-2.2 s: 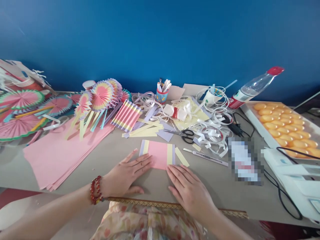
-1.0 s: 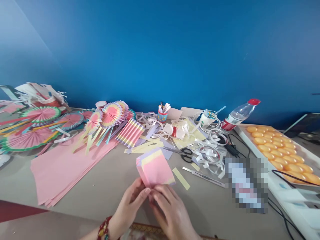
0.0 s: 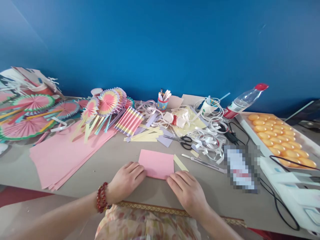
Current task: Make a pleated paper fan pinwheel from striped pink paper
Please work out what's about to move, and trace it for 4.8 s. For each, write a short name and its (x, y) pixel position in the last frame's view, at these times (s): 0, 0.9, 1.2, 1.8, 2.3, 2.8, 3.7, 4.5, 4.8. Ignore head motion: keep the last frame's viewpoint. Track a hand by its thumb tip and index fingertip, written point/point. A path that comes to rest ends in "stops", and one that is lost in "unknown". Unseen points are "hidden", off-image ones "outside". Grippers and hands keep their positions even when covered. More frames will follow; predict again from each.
left hand: (143, 174)/(147, 174) (145, 161)/(141, 165) (145, 161)/(141, 164) (144, 162)/(139, 165) (143, 163)/(139, 166) (142, 163)/(139, 166) (143, 163)/(139, 166) (139, 169)/(152, 169) (134, 169)/(147, 166)
right hand: (172, 180)/(166, 180) (169, 168)/(167, 170) (170, 168)/(168, 170) (169, 169)/(168, 170) (169, 169)/(169, 172) (172, 170)/(171, 173) (170, 170)/(171, 174) (170, 177)/(161, 172) (177, 178)/(167, 173)

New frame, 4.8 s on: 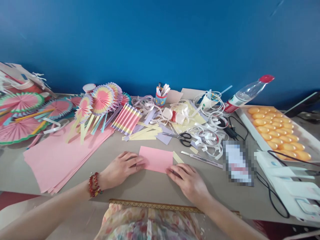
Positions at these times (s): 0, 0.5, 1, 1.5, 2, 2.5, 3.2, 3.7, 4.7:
pink paper sheet with yellow and purple edge stripes: (156, 159) (154, 160) (151, 156) (162, 157) (156, 153) (154, 156) (153, 154) stops
left hand: (134, 169)/(147, 166) (127, 167)/(140, 161) (153, 173)/(155, 164) (149, 161)/(152, 160) (148, 160)/(152, 157) (144, 165)/(145, 164) (143, 156)/(142, 160) (143, 154)/(141, 157) (142, 153)/(140, 155)
right hand: (177, 176)/(167, 172) (172, 173)/(166, 174) (160, 176)/(154, 173) (170, 167)/(163, 158) (170, 163)/(163, 158) (169, 169)/(163, 166) (166, 158)/(165, 161) (164, 157)/(165, 160) (164, 156)/(165, 159)

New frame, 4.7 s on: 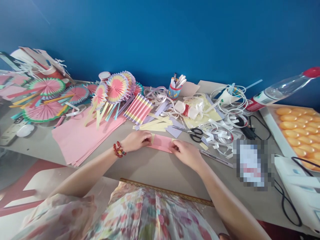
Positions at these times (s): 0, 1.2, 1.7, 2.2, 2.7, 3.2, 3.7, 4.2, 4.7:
left hand: (151, 142)/(149, 144) (150, 143)/(147, 146) (151, 143)/(147, 146) (150, 143)/(148, 145) (147, 144)/(149, 146) (147, 166)/(155, 145) (163, 175)/(168, 149) (162, 175)/(168, 150) (157, 155)/(159, 148)
right hand: (172, 148)/(173, 150) (178, 149)/(176, 152) (176, 148)/(175, 152) (176, 151)/(173, 151) (177, 152)/(173, 152) (180, 162)/(171, 153) (175, 159)/(170, 152) (174, 156)/(169, 151) (173, 154)/(171, 150)

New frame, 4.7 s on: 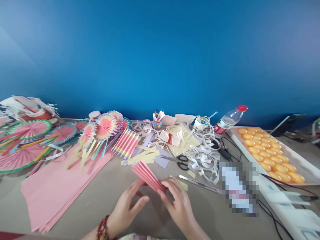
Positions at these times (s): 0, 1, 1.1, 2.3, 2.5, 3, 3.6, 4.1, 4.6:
pink paper sheet with yellow and purple edge stripes: (149, 177) (156, 177) (156, 177) (152, 183) stops
left hand: (146, 195)/(148, 185) (146, 182)/(149, 180) (144, 182)/(148, 179) (142, 181)/(140, 185) (141, 181)/(139, 185) (142, 179)/(140, 182) (143, 182)/(139, 183) stops

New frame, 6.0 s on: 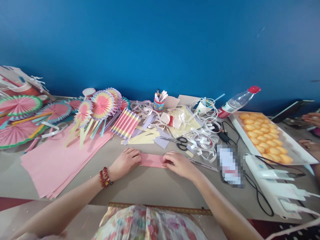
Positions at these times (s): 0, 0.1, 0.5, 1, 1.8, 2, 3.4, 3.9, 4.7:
pink paper sheet with yellow and purple edge stripes: (152, 161) (152, 160) (152, 160) (153, 161) (148, 154) (153, 152) (157, 167) (160, 169) (160, 167)
left hand: (142, 161)/(140, 163) (142, 161)/(139, 163) (141, 161)/(141, 162) (135, 164)/(148, 161) (143, 175)/(149, 165) (153, 166)/(154, 167) (149, 165)/(151, 167) (155, 167)/(158, 168) (156, 166)/(160, 170)
right hand: (165, 163)/(165, 166) (165, 163)/(166, 166) (165, 164)/(164, 166) (169, 168)/(162, 167) (166, 167)/(161, 163) (154, 178)/(151, 170) (166, 167)/(167, 172) stops

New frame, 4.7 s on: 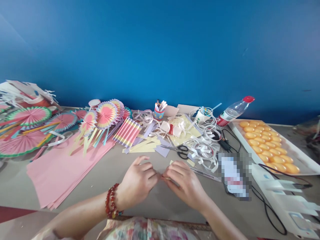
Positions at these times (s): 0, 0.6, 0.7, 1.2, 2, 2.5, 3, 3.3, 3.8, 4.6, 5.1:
pink paper sheet with yellow and purple edge stripes: (160, 176) (157, 175) (158, 173) (157, 172) (158, 171) (157, 170) (153, 173) (153, 173) (152, 171) stops
left hand: (157, 175)/(160, 180) (156, 175)/(159, 174) (153, 174)/(156, 170) (146, 171)/(149, 169) (144, 168)/(148, 166) (140, 167)/(146, 165) (138, 176)/(141, 175) (137, 175)/(140, 176) (139, 166)/(140, 170) (139, 164)/(140, 167) (139, 163)/(140, 166)
right hand: (166, 176)/(166, 180) (168, 176)/(168, 179) (170, 175)/(170, 179) (172, 174)/(171, 175) (175, 173)/(173, 174) (175, 171)/(173, 172) (169, 180)/(166, 182) (168, 179)/(166, 182) (166, 171)/(166, 175) stops

